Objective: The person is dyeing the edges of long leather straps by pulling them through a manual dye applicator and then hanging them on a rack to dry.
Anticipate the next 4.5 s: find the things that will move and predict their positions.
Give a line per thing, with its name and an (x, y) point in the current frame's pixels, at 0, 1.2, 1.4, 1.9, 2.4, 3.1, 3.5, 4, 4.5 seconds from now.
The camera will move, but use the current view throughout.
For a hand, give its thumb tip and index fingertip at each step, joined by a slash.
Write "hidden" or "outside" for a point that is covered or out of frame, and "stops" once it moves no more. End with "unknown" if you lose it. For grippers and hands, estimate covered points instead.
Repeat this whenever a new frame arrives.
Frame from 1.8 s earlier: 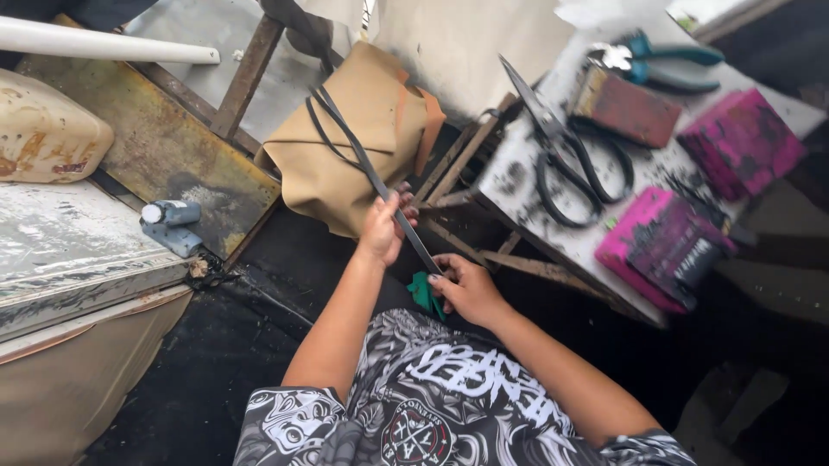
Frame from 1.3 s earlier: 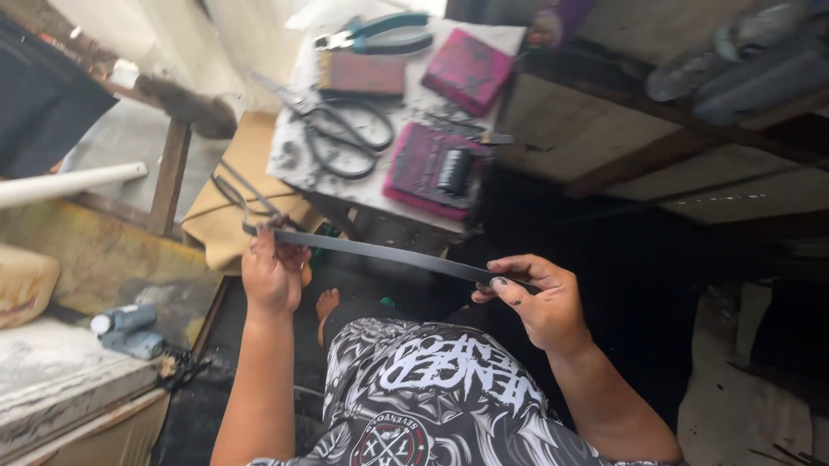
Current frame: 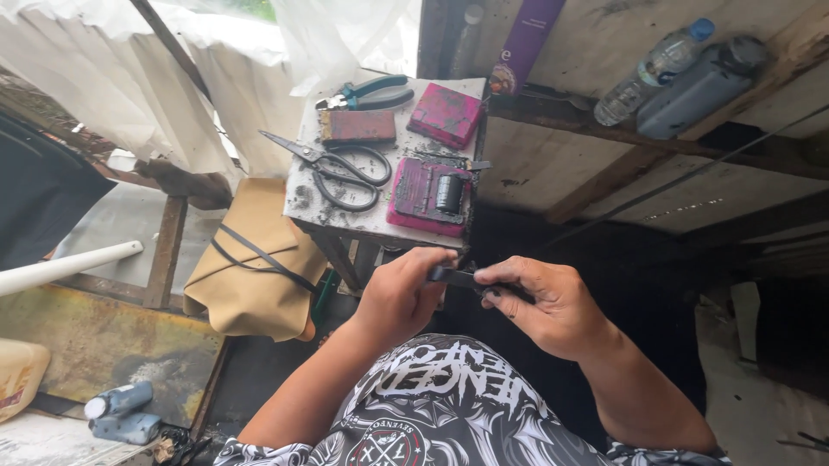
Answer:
long black leather strap: (456, 276) (343, 174) (344, 174) (405, 184) (469, 194) (502, 203) (461, 200) (371, 176) (403, 182)
left hand: (445, 276)/(454, 261) (266, 168)/(265, 162) (272, 169)/(271, 164) (337, 174)/(339, 173) (409, 181)/(411, 183) (459, 193)/(452, 193) (451, 193)/(446, 191) (302, 172)/(305, 158) (339, 169)/(335, 168)
right hand: (492, 291)/(480, 281) (445, 186)/(437, 187) (449, 185)/(440, 187) (514, 198)/(505, 199) (582, 218)/(574, 217) (618, 214)/(602, 205) (491, 202)/(478, 196) (468, 186)/(453, 181) (500, 194)/(484, 193)

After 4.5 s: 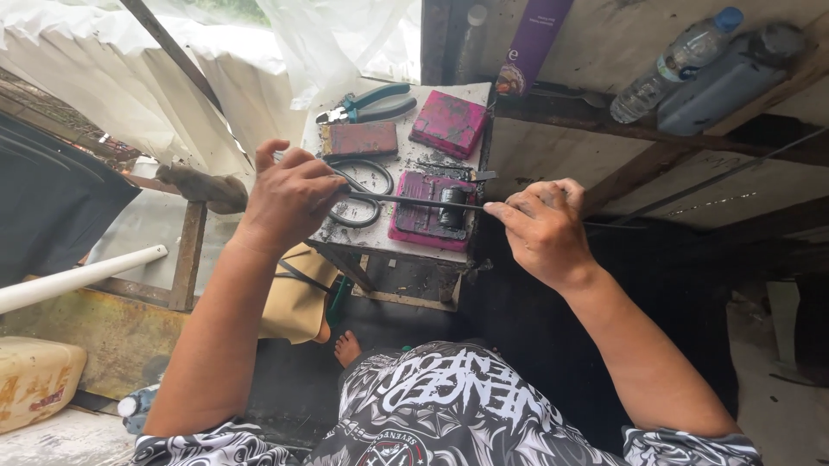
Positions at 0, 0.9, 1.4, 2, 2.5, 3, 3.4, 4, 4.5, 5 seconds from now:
long black leather strap: (408, 201) (530, 218) (519, 218) (409, 200) (386, 200) (461, 208) (508, 215) (521, 217) (492, 207) (394, 194)
left hand: (344, 189)/(340, 188) (462, 209)/(460, 206) (485, 204)/(475, 202) (329, 199)/(330, 182) (311, 192)/(310, 185) (372, 194)/(371, 196) (427, 202)/(424, 206) (445, 198)/(442, 192) (440, 194)/(440, 187) (305, 190)/(303, 174)
right hand: (508, 212)/(492, 212) (620, 235)/(608, 229) (599, 237)/(574, 235) (509, 207)/(494, 200) (484, 209)/(469, 208) (556, 218)/(541, 219) (610, 230)/(592, 230) (617, 231)/(598, 225) (553, 208)/(531, 204) (496, 204)/(480, 197)

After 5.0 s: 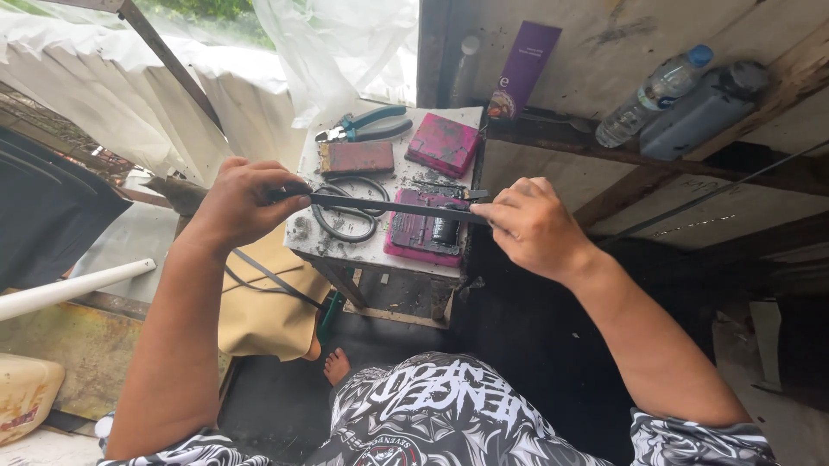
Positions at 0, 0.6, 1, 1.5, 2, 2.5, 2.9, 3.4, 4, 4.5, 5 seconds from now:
long black leather strap: (395, 207) (428, 218) (485, 225) (533, 237) (535, 245) (521, 240) (438, 218) (390, 215) (457, 226) (529, 242) (541, 245)
left hand: (308, 202)/(307, 187) (346, 207)/(347, 207) (401, 210)/(395, 213) (450, 222)/(450, 221) (477, 220)/(472, 215) (494, 230)/(492, 222) (352, 208)/(356, 195) (297, 199)/(295, 195) (360, 210)/(361, 208) (422, 222)/(422, 224) (458, 220)/(455, 213)
right hand: (493, 218)/(477, 211) (526, 230)/(510, 226) (582, 239)/(564, 236) (627, 255)/(609, 249) (610, 266)/(596, 261) (552, 242)/(533, 238) (530, 230)/(517, 224) (488, 230)/(469, 225) (557, 240)/(539, 240) (620, 262)/(602, 260) (619, 268)/(607, 259)

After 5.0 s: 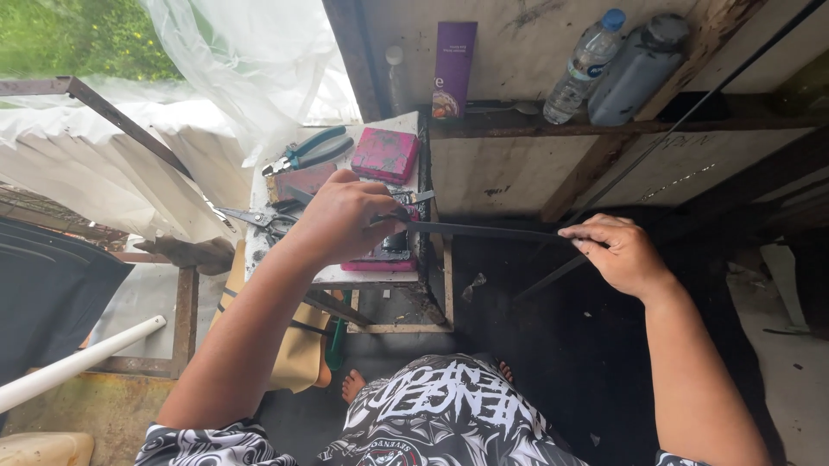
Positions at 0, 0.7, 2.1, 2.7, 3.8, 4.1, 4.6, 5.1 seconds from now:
long black leather strap: (490, 233) (471, 233) (370, 230) (443, 228) (517, 238) (525, 241) (561, 238) (626, 191)
left hand: (399, 225)/(396, 219) (417, 216)/(419, 205) (257, 238)/(251, 235) (330, 231)/(323, 233) (398, 234)/(395, 228) (405, 233)/(396, 229) (434, 240)/(428, 232) (459, 234)/(452, 233)
right hand: (576, 241)/(562, 234) (511, 235)/(492, 230) (446, 224)/(433, 224) (529, 227)/(513, 228) (609, 246)/(589, 241) (615, 249)/(597, 244) (659, 251)/(644, 239) (689, 244)/(686, 230)

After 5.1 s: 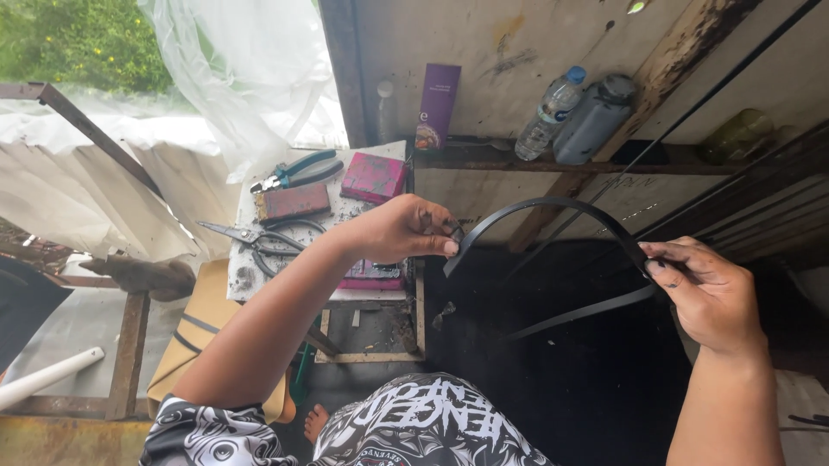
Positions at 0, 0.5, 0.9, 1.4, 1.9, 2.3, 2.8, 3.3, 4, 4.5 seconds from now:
long black leather strap: (602, 217) (614, 223) (607, 251) (556, 252) (558, 275) (662, 304) outside outside outside outside
left hand: (457, 251)/(449, 251) (457, 250)/(417, 236) (436, 231)/(433, 217) (401, 224)/(403, 214) (420, 213)/(420, 211) (661, 219)/(662, 206) outside outside unknown
right hand: (653, 266)/(650, 253) (652, 265)/(644, 245) (641, 284)/(635, 270) (611, 276)/(599, 268) (603, 295)/(588, 286) (648, 320)/(639, 309) outside outside unknown

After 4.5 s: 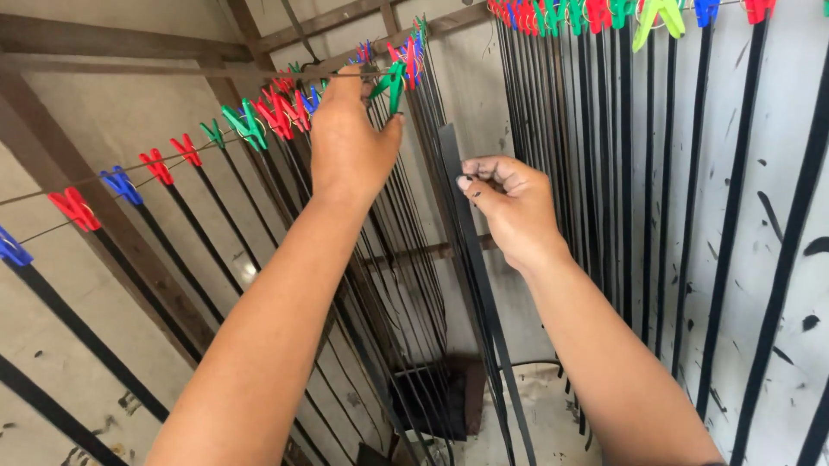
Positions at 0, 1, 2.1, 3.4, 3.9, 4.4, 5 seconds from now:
long black leather strap: (490, 311) (483, 277) (460, 276) (458, 294) hidden hidden hidden
left hand: (395, 118)/(370, 81) (328, 87)/(365, 83) (355, 68)/(399, 51) (319, 183)/(294, 115) outside unknown
right hand: (465, 181)/(466, 167) (444, 148)/(435, 132) (469, 230)/(449, 225) (492, 301)/(465, 312) (540, 368)/(529, 353) outside outside

